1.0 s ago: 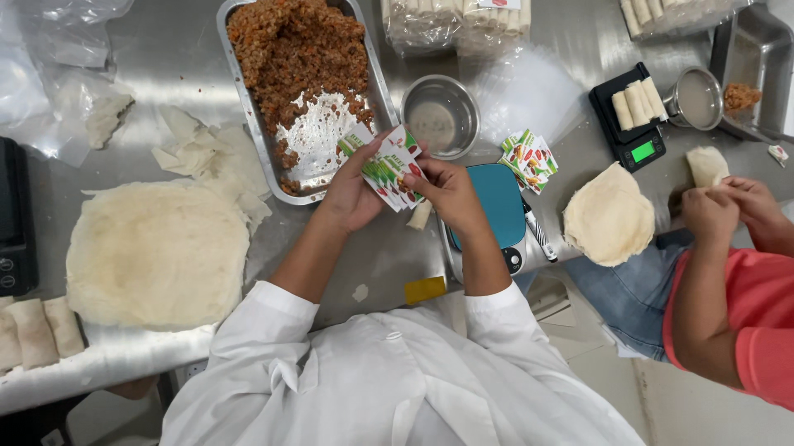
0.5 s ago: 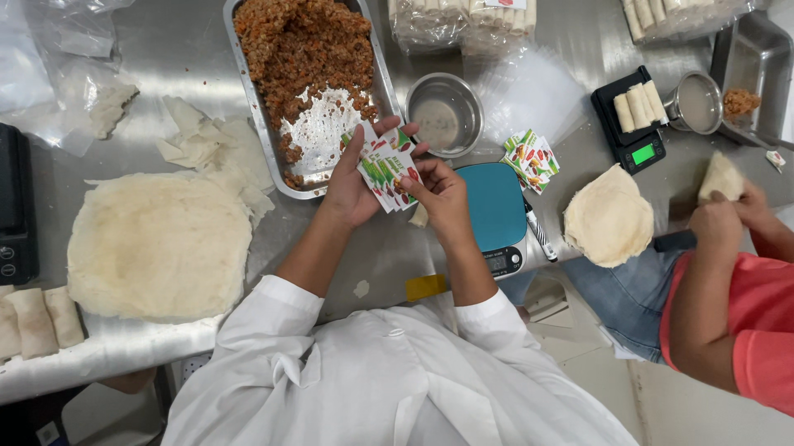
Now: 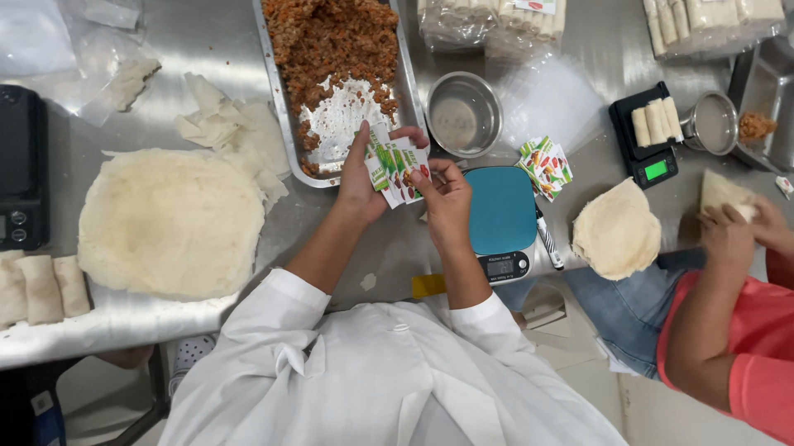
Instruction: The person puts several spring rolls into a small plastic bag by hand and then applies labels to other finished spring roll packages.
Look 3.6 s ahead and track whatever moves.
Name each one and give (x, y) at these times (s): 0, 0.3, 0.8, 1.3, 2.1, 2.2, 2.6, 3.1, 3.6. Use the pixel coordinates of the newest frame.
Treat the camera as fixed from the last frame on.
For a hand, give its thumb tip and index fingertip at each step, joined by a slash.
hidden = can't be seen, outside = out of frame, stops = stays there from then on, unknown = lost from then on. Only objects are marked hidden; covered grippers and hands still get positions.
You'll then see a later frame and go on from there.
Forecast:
stack of printed labels: (396, 167) (389, 169) (393, 159) (389, 168) (512, 50) (516, 41) (521, 30) (531, 4) (506, 32)
single printed label: hidden hidden hidden (409, 155) (511, 77) (510, 71) (516, 74) hidden hidden
left hand: (367, 125)/(416, 127) (368, 127)/(407, 136) (371, 144)/(382, 123) (404, 158)/(396, 126) (498, 39)/(506, 32) (505, 37)/(508, 25) (507, 25)/(505, 20) (516, 20)/(524, 2) (525, 15)/(536, 12)
right hand: (412, 172)/(422, 167) (400, 181)/(405, 175) (405, 171)/(415, 173) (415, 166)/(422, 166) (510, 81)/(514, 85) (510, 82)/(512, 84) (515, 83)/(516, 85) (520, 28)/(524, 26) (528, 23)/(525, 19)

